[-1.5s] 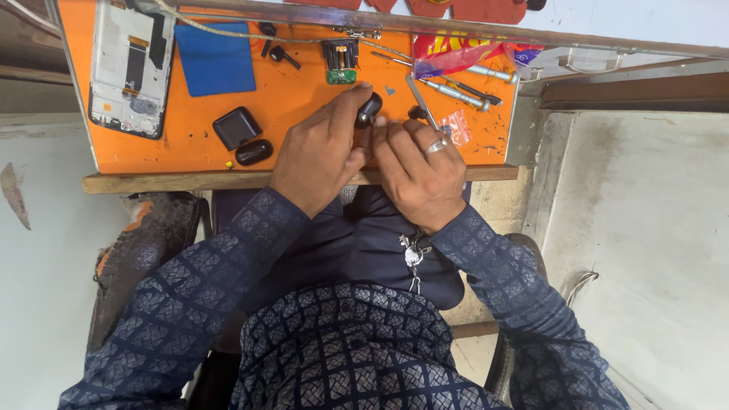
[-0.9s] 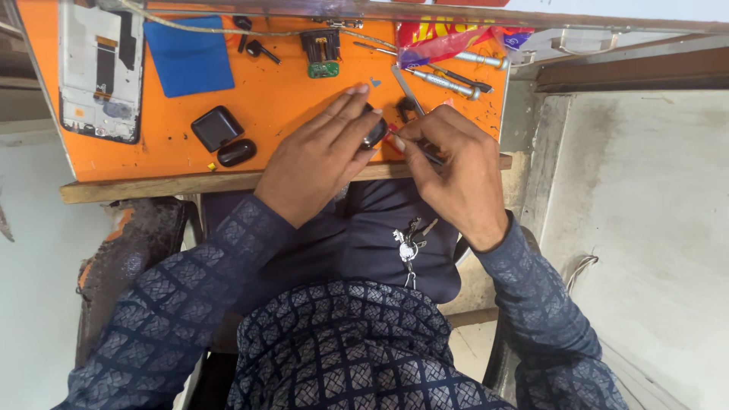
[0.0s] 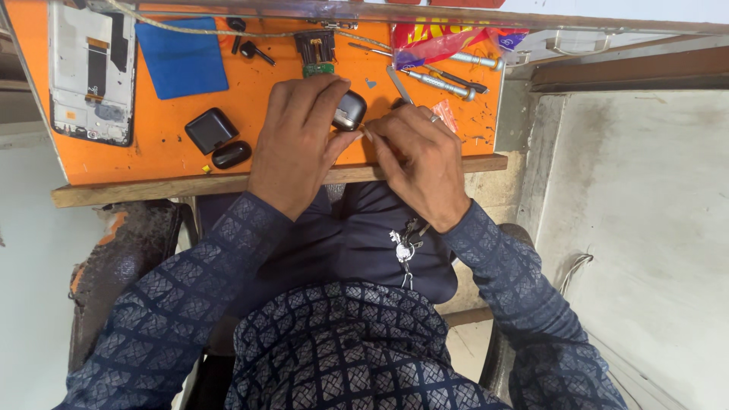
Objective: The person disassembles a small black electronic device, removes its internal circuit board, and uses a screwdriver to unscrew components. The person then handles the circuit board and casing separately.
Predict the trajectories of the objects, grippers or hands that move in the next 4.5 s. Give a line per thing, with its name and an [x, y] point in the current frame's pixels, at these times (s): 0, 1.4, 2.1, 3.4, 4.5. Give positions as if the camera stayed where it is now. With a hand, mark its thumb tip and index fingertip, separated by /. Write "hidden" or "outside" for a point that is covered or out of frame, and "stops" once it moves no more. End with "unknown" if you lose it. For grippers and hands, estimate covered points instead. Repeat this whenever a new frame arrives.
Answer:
silver utility knife: hidden [447, 146] hidden [433, 173] [447, 164]
left hand: [357, 139]/[343, 84] [348, 141]/[342, 87] [347, 142]/[342, 89] [342, 143]/[343, 92] [335, 128]/[340, 89]
right hand: [374, 139]/[374, 128] [375, 139]/[357, 121] [367, 136]/[360, 128] [368, 143]/[354, 126] [350, 132]/[358, 87]

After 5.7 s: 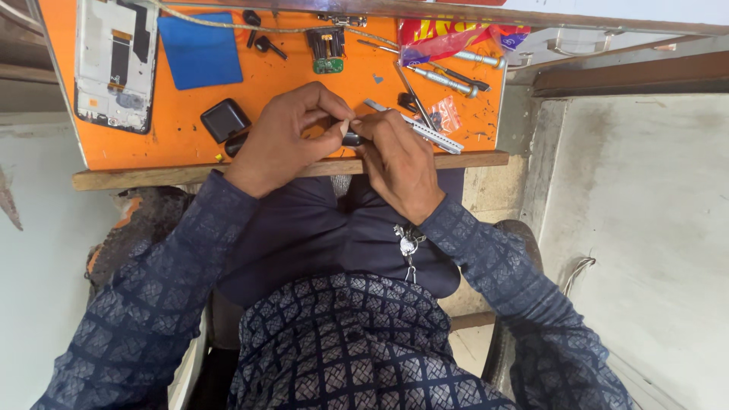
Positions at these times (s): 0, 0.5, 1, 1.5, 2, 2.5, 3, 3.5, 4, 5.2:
black earbud case outer shell: [351, 136] [350, 114] [345, 120] [351, 92] [353, 112] [364, 99] [367, 125] [355, 128] stops
black inner housing with battery: hidden hidden hidden [337, 107] [331, 106] [328, 98] [325, 90] [333, 97] [336, 99] [367, 113]
small green circuit board with USB port: hidden hidden hidden hidden hidden hidden [338, 86] [346, 94] [347, 97] [372, 102]
left hand: [344, 132]/[342, 121] [337, 114]/[351, 85] [330, 115]/[346, 88] [338, 107]/[340, 77] [345, 123]/[350, 78] [335, 115]/[341, 77] [321, 104]/[338, 49] [322, 105]/[347, 55] [323, 103]/[349, 63] [339, 97]/[342, 80]
right hand: [360, 146]/[357, 125] [355, 137]/[355, 96] [347, 131]/[356, 102] [356, 107]/[358, 61] [349, 143]/[349, 80] [358, 132]/[364, 69] [356, 161]/[357, 92] [386, 107]/[380, 69] [370, 106]/[360, 88] [385, 126]/[395, 83]

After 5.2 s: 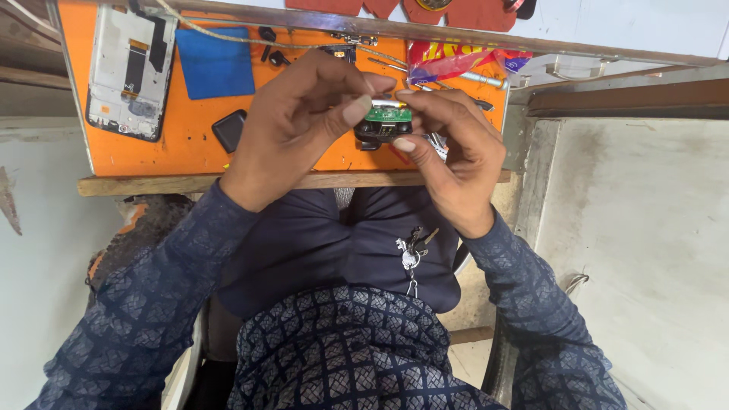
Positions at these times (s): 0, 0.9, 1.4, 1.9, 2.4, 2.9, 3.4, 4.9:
black inner housing with battery: [382, 125] [389, 124] [381, 120] [313, 89] [315, 102] [313, 108] [311, 90] [324, 105]
small green circuit board with USB port: [387, 115] [395, 125] [389, 127] [322, 88] [325, 99] [320, 104] [323, 85] [332, 100]
silver precision screwdriver: hidden hidden hidden hidden hidden hidden outside [377, 95]
left hand: [357, 109]/[360, 94] [363, 129]/[372, 114] [369, 142]/[379, 100] [292, 52]/[339, 46] [304, 55]/[341, 63] [318, 65]/[337, 68] [304, 59]/[331, 60] [322, 73]/[335, 83]
right hand: [397, 138]/[409, 98] [402, 141]/[414, 106] [400, 139]/[415, 107] [498, 46]/[495, 44] unknown

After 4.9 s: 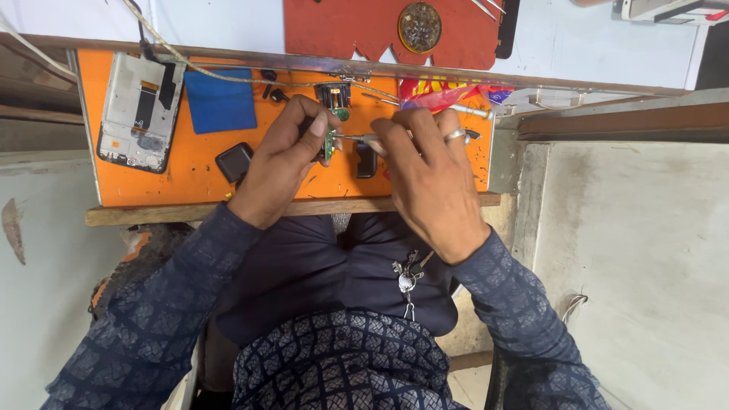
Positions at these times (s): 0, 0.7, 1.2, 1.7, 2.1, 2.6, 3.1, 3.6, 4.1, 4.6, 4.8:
black inner housing with battery: [322, 147] [321, 147] [323, 149] [324, 147] [321, 145] [320, 147] [324, 140] [318, 127] [313, 115] [316, 135] [313, 135]
small green circuit board with USB port: [330, 142] [328, 143] [331, 144] [332, 142] [329, 140] [329, 141] [330, 137] [324, 126] [318, 113] [326, 129] [323, 129]
silver precision screwdriver: [370, 139] [370, 136] [374, 136] [373, 136] [373, 134] [371, 135] [398, 69] [371, 60] [407, 106] [356, 148] [359, 143]
left hand: [321, 120]/[332, 127] [321, 117]/[330, 125] [322, 120]/[334, 127] [323, 119]/[337, 126] [318, 115]/[334, 120] [319, 113]/[336, 121] [324, 113]/[328, 72] [312, 102]/[315, 26] [309, 92]/[290, 19] [310, 106]/[330, 80] [309, 106]/[329, 80]
right hand: [397, 155]/[383, 131] [380, 153]/[375, 131] [378, 146]/[379, 119] [382, 149]/[377, 123] [390, 141]/[380, 127] [384, 143]/[374, 130] [400, 72]/[404, 63] [371, 54]/[372, 42] [412, 108]/[413, 95] [386, 161]/[368, 144] [392, 160]/[370, 144]

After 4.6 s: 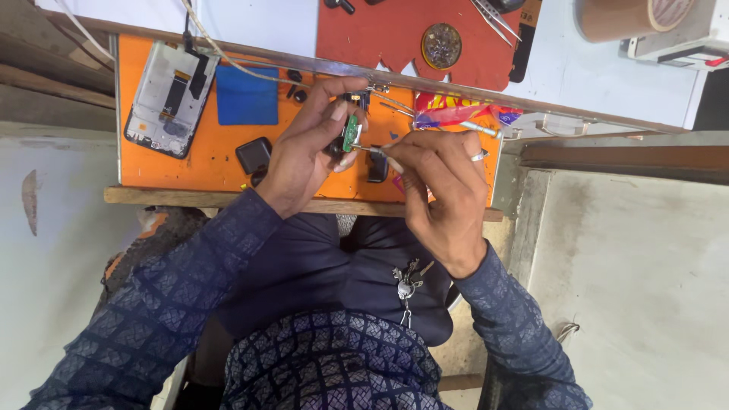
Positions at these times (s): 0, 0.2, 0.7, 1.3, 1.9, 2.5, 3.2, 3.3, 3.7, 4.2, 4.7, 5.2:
black inner housing with battery: [342, 137] [339, 136] [345, 138] [348, 135] [342, 135] [344, 134] [344, 136] [340, 135] [329, 124] [341, 138] [358, 159] [366, 153]
small green circuit board with USB port: [352, 132] [349, 132] [353, 135] [355, 135] [349, 135] [351, 134] [350, 136] [348, 136] [335, 123] [351, 134] [368, 158] [377, 154]
silver precision screwdriver: [382, 151] [389, 148] [390, 149] [401, 149] [405, 149] [407, 146] [406, 147] [409, 147] [378, 183] [365, 177] [375, 179] [386, 181]
left hand: [340, 109]/[360, 86] [339, 109]/[359, 87] [346, 111]/[361, 92] [351, 116]/[357, 99] [346, 117]/[348, 104] [346, 116]/[349, 103] [345, 116]/[350, 104] [343, 113]/[348, 102] [325, 95]/[336, 92] [338, 112]/[353, 101] [361, 133]/[374, 124] [370, 138]/[379, 124]
right hand: [408, 167]/[395, 149] [413, 166]/[396, 149] [411, 166]/[397, 149] [398, 158]/[400, 142] [392, 158]/[395, 144] [396, 159]/[400, 138] [397, 155]/[395, 135] [403, 157]/[399, 138] [375, 191]/[376, 173] [364, 186]/[373, 164] [365, 181]/[375, 138] [375, 174]/[384, 132]

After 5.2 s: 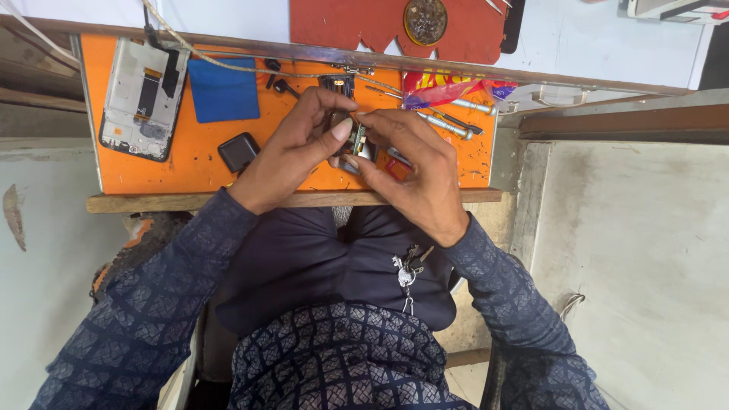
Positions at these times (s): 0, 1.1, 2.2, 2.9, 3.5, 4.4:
black inner housing with battery: [346, 139] [344, 124] [329, 137] [329, 138] [326, 142] [325, 134]
small green circuit board with USB port: [358, 139] [376, 129] [389, 144] [397, 156] [392, 159] [382, 162]
left hand: [349, 123]/[358, 107] [341, 116]/[335, 97] [368, 157]/[331, 83] [369, 167]/[319, 71] [370, 162]/[322, 72] [361, 156]/[331, 80]
right hand: [357, 161]/[362, 116] [369, 149]/[388, 111] [406, 149]/[414, 134] [416, 159]/[425, 151] [415, 158]/[422, 152] [403, 155]/[397, 152]

